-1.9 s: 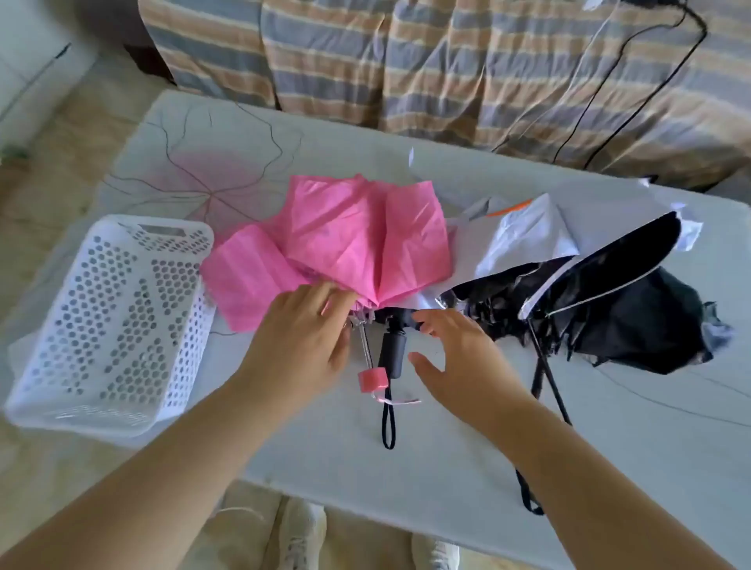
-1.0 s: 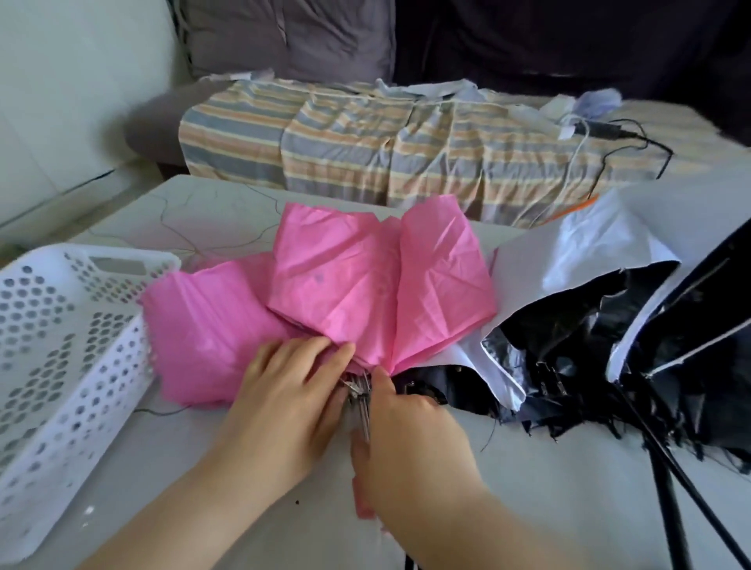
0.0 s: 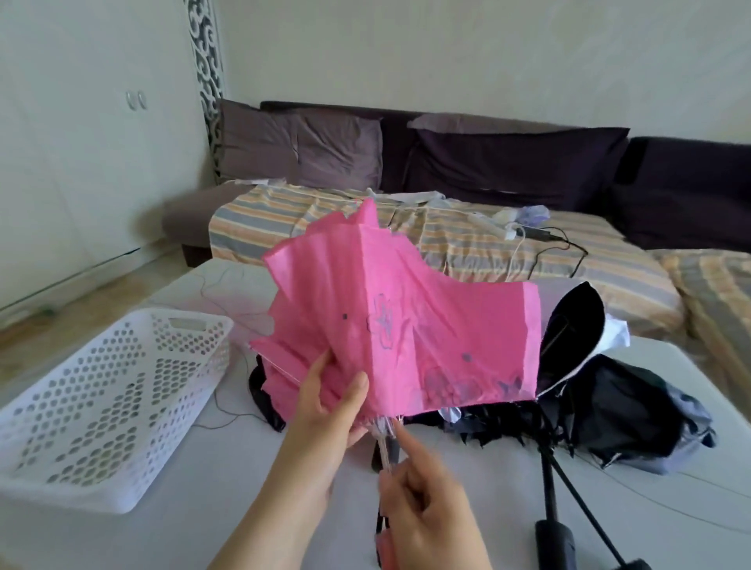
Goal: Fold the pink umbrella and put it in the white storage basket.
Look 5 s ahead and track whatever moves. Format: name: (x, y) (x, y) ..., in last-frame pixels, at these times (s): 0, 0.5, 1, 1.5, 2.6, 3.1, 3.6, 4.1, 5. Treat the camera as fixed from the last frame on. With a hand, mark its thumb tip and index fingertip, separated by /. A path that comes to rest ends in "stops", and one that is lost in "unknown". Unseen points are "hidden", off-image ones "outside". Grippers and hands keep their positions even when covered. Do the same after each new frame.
pink folding umbrella: (370, 327) (366, 351) (414, 386) (427, 383) (415, 413) (443, 398) (443, 396) (444, 401) (466, 362)
left hand: (384, 372)/(345, 340) (365, 402)/(346, 348) (429, 458)/(430, 419) (420, 463)/(423, 416) (400, 441)/(382, 404) (396, 457)/(376, 447) (427, 512)/(441, 489) (440, 513)/(440, 545) (454, 526)/(458, 536)
right hand: (374, 482)/(363, 425) (369, 470)/(360, 465) (412, 421)/(420, 401) (416, 431)/(421, 426) (414, 429)/(407, 422) (442, 420)/(440, 431) (417, 429)/(428, 444) (414, 437)/(415, 434) (440, 401)/(451, 386)

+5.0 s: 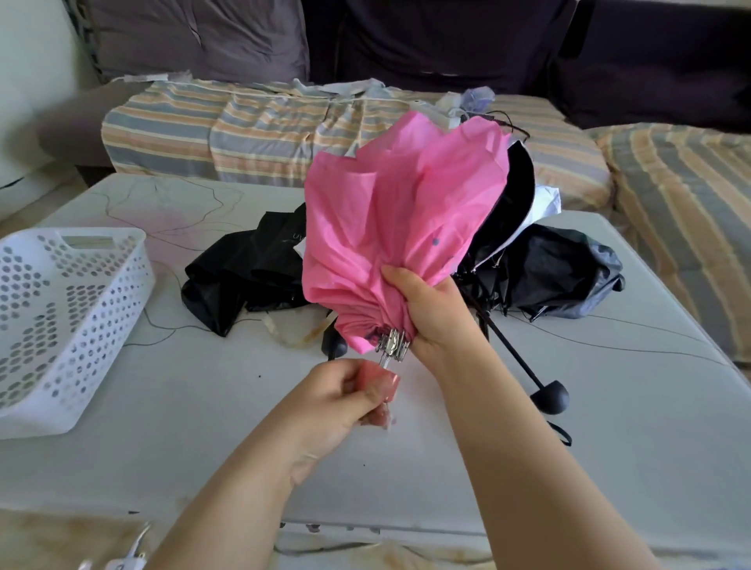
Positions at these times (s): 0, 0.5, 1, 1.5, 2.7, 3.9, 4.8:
pink folding umbrella: (401, 235) (404, 219) (402, 217) (400, 211) (386, 228) (400, 222) (328, 245)
left hand: (394, 379)/(399, 386) (378, 361)/(380, 364) (393, 363)/(385, 358) (390, 361)/(374, 341) (357, 328)/(374, 351) (367, 350)/(380, 362) (321, 314)/(338, 328)
right hand: (377, 275)/(387, 260) (382, 262)/(388, 244) (378, 272)/(398, 236) (371, 273)/(382, 241) (347, 279)/(370, 242) (371, 267)/(388, 245) (420, 297)/(421, 275)

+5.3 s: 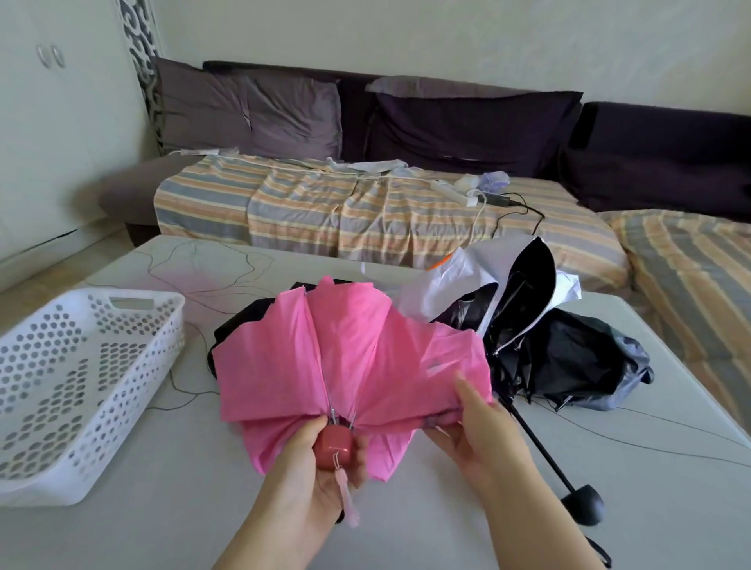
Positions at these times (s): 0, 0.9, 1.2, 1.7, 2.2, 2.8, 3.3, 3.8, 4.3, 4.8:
pink folding umbrella: (346, 364) (338, 343) (336, 332) (342, 323) (352, 326) (364, 323) (373, 323) (416, 343) (393, 335) (407, 376)
left hand: (331, 411)/(358, 432) (340, 401)/(369, 443) (353, 408)/(375, 445) (364, 407)/(380, 442) (334, 389)/(346, 413) (338, 389)/(351, 417) (367, 403)/(375, 435) (412, 447)/(398, 465) (408, 418)/(389, 365) (403, 480)/(385, 393)
right hand: (447, 378)/(440, 392) (361, 394)/(363, 361) (360, 415)/(361, 346) (393, 366)/(408, 343) (485, 344)/(471, 347) (470, 389)/(467, 343) (381, 363)/(397, 338) (416, 360)/(448, 357) (397, 343)/(412, 356) (503, 298)/(497, 326)

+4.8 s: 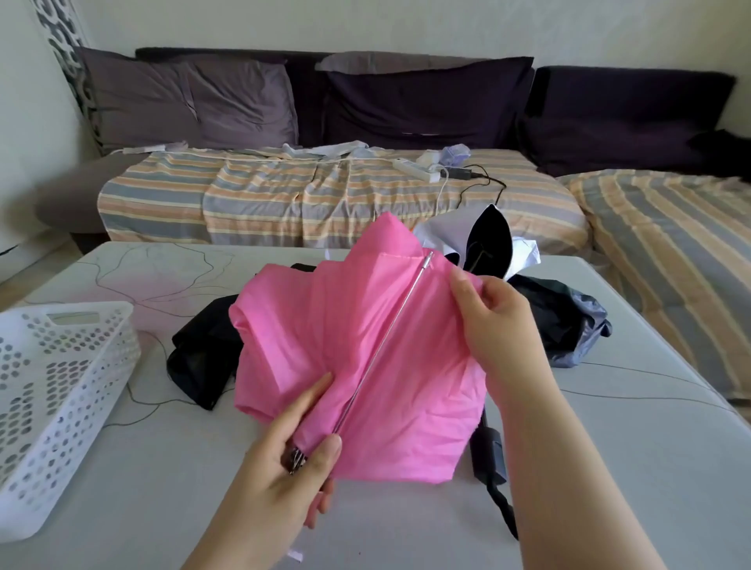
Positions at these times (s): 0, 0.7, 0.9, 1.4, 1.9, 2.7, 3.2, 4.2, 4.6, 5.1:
pink folding umbrella: (364, 358) (376, 366) (365, 366) (323, 327) (337, 342) (356, 354) (351, 353) (266, 324) (286, 324) (276, 328)
left hand: (358, 464)/(340, 379) (362, 460)/(354, 379) (356, 454)/(353, 379) (323, 409)/(328, 359) (326, 424)/(325, 367) (344, 448)/(350, 381) (351, 434)/(347, 382) (263, 374)/(246, 337) (273, 380)/(259, 342) (285, 372)/(306, 416)
right hand: (455, 269)/(454, 298) (430, 282)/(430, 265) (424, 284)/(425, 257) (417, 285)/(418, 297) (438, 273)/(447, 294) (437, 280)/(457, 281) (455, 274)/(445, 291) (406, 320)/(399, 307) (349, 312)/(339, 326) (278, 336)/(225, 343)

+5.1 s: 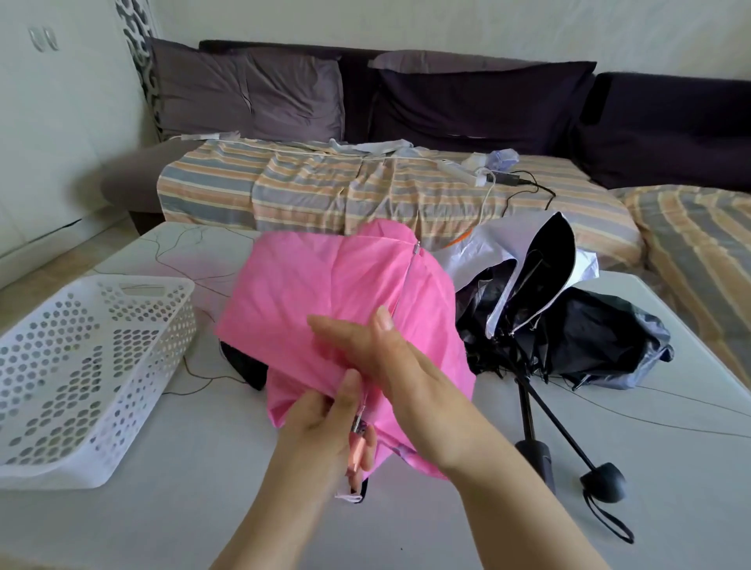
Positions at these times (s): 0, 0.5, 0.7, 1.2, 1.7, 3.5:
pink folding umbrella: (352, 317) (341, 321) (327, 311) (329, 314) (333, 307) (378, 300)
left hand: (354, 361)/(366, 407) (315, 370)/(319, 375) (305, 361)/(313, 386) (300, 366)/(310, 387) (294, 358)/(307, 372) (358, 383)/(362, 407)
right hand: (371, 324)/(305, 327) (463, 334)/(468, 305) (417, 385)/(414, 363) (397, 398)/(414, 307) (455, 329)/(487, 284) (427, 324)/(395, 327)

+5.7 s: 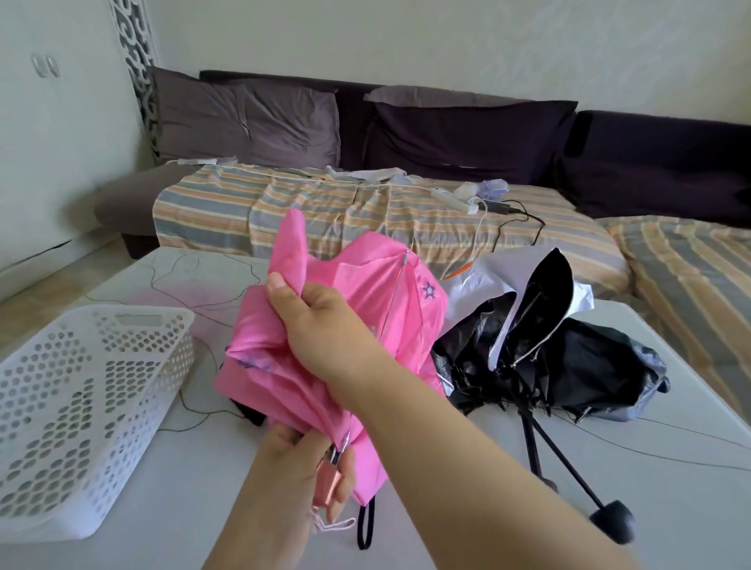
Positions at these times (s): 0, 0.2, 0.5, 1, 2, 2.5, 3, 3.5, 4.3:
pink folding umbrella: (346, 341) (339, 358) (328, 355) (352, 342) (428, 356) (407, 331) (378, 335) (387, 343) (401, 366)
left hand: (325, 437)/(324, 459) (316, 375)/(348, 439) (344, 410)/(340, 426) (359, 424)/(367, 428) (419, 443)/(443, 406) (387, 412)/(397, 397) (358, 402)/(377, 431) (368, 411)/(378, 393) (358, 412)/(357, 371)
right hand: (265, 275)/(260, 327) (279, 272)/(248, 319) (325, 257)/(292, 273) (376, 391)/(379, 413) (412, 409)/(412, 432) (426, 375)/(425, 369) (400, 389)/(394, 373) (402, 409)/(418, 387) (450, 425)/(439, 433)

